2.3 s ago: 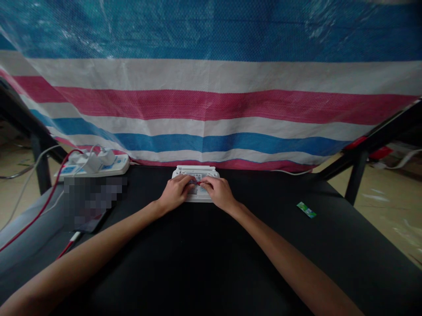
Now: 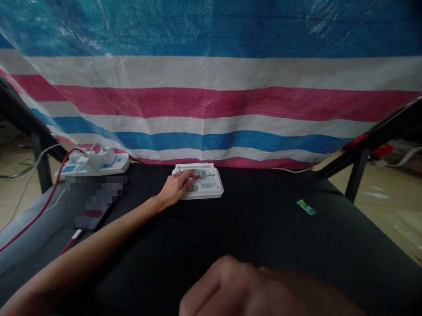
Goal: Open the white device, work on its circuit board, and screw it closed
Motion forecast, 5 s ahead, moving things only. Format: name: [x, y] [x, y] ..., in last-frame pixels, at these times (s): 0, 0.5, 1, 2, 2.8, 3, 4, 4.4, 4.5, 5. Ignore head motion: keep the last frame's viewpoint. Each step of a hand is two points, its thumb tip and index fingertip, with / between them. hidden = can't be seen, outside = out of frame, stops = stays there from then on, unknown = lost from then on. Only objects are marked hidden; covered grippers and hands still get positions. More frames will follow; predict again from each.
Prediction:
small screwdriver with translucent handle: [198, 177] [198, 179] [199, 180] [204, 175] [207, 176] stops
left hand: [192, 178]/[196, 175] [193, 181]/[196, 178] [192, 181]/[196, 178] [196, 179]/[196, 170] [197, 180]/[195, 171] [196, 182]/[196, 171] [199, 187]/[198, 178] [200, 187]/[196, 183] stops

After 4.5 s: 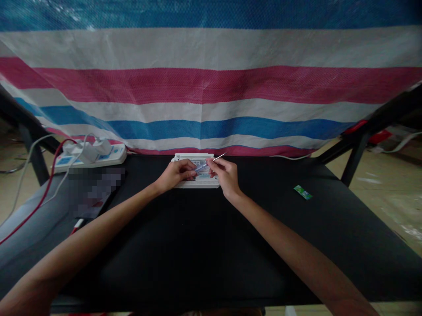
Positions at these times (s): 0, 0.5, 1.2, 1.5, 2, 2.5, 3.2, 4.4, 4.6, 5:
small screwdriver with translucent handle: [208, 163] [210, 164] [209, 164] [218, 164] [228, 154] [225, 166] [226, 172] [224, 174] [223, 175] [234, 176]
left hand: [198, 174]/[195, 171] [199, 176]/[196, 173] [198, 173]/[196, 163] [198, 170]/[196, 165] [201, 160]/[202, 160] [211, 185]/[209, 163] [211, 186]/[209, 163] [211, 188]/[212, 160] stops
right hand: [207, 160]/[206, 163] [208, 159]/[204, 162] [209, 157]/[207, 162] [221, 148]/[218, 155] [225, 153]/[223, 160] [227, 167]/[226, 171] [231, 172]/[228, 175] [228, 175]/[226, 178] [229, 176]/[227, 179] [223, 163]/[223, 165]

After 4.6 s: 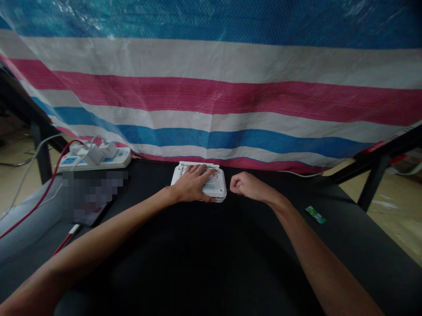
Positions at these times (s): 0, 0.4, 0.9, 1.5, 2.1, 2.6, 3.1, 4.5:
white device cover: [200, 182] [200, 182] [200, 183] [201, 179] [202, 169] [203, 161] [205, 168] [202, 167]
small screwdriver with translucent handle: [230, 190] [241, 191] [232, 202] stops
left hand: [213, 202]/[217, 170] [213, 204]/[215, 172] [212, 204]/[217, 174] [214, 198]/[214, 169] [183, 173]/[193, 170] [187, 156]/[187, 155] [191, 163]/[194, 151] [187, 171]/[192, 153]
right hand: [235, 190]/[233, 193] [229, 175]/[228, 177] [228, 180]/[225, 174] [225, 175]/[218, 168] [226, 174]/[225, 174] [226, 172]/[225, 172] [228, 175]/[231, 182] [224, 171]/[230, 180]

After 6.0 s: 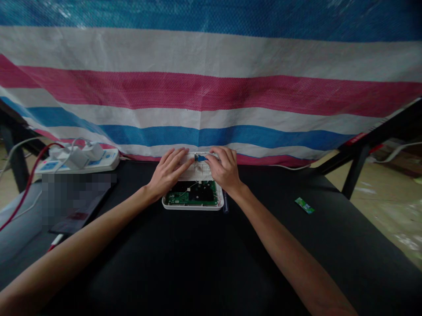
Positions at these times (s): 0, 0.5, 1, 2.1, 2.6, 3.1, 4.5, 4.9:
white cable with blue connector: [206, 159] [205, 159] [205, 159] [205, 160] [206, 159] [206, 159] [209, 161] [195, 205]
left hand: [180, 166]/[195, 159] [179, 168]/[195, 165] [179, 169]/[195, 166] [178, 170]/[191, 170] [178, 169]/[190, 171] [179, 169]/[189, 172] [179, 169]/[191, 168] [178, 166]/[189, 168]
right hand: [207, 158]/[204, 158] [207, 159]/[204, 158] [210, 159]/[205, 161] [210, 159]/[206, 162] [210, 159]/[206, 162] [210, 159]/[206, 162] [212, 164]/[209, 163] [220, 157]/[220, 145]

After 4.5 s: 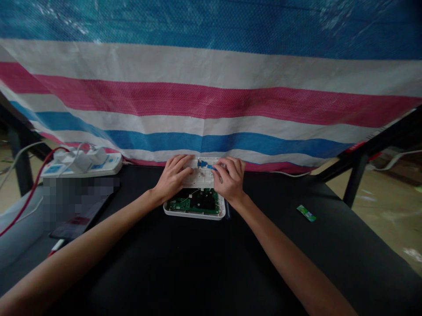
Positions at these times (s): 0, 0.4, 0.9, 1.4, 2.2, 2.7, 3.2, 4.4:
white device cover: [197, 173] [197, 173] [201, 153] [195, 162] stops
white cable with blue connector: [211, 167] [197, 211] stops
left hand: [182, 174]/[193, 173] [181, 172]/[191, 173] [183, 151]/[192, 152] [182, 157]/[188, 155] [181, 156]/[186, 152] stops
right hand: [214, 170]/[211, 169] [222, 163]/[222, 152] [223, 148]/[220, 142] [215, 157]/[215, 151] [214, 157]/[215, 152] [214, 157]/[215, 153] [213, 157]/[215, 151] [220, 154]/[215, 152]

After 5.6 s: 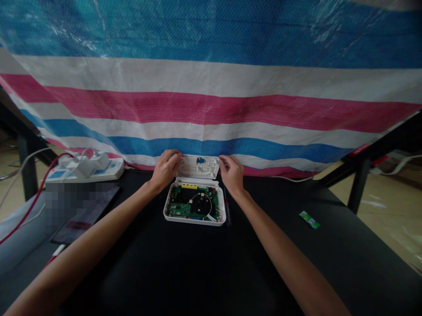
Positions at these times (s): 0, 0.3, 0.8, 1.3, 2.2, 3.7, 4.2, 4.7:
white cable with blue connector: [197, 217] [197, 217] [197, 217] [197, 217] hidden [198, 200] stops
left hand: [181, 160]/[184, 158] [180, 160]/[184, 157] [190, 173]/[195, 171] [194, 189]/[199, 185] [190, 191]/[197, 189] [189, 197]/[190, 197] [191, 197]/[192, 197] [192, 196]/[193, 196]
right hand: [221, 160]/[217, 158] [223, 161]/[219, 157] [211, 172]/[206, 173] [207, 202]/[204, 199] [207, 216]/[205, 220] [204, 201]/[204, 204] stops

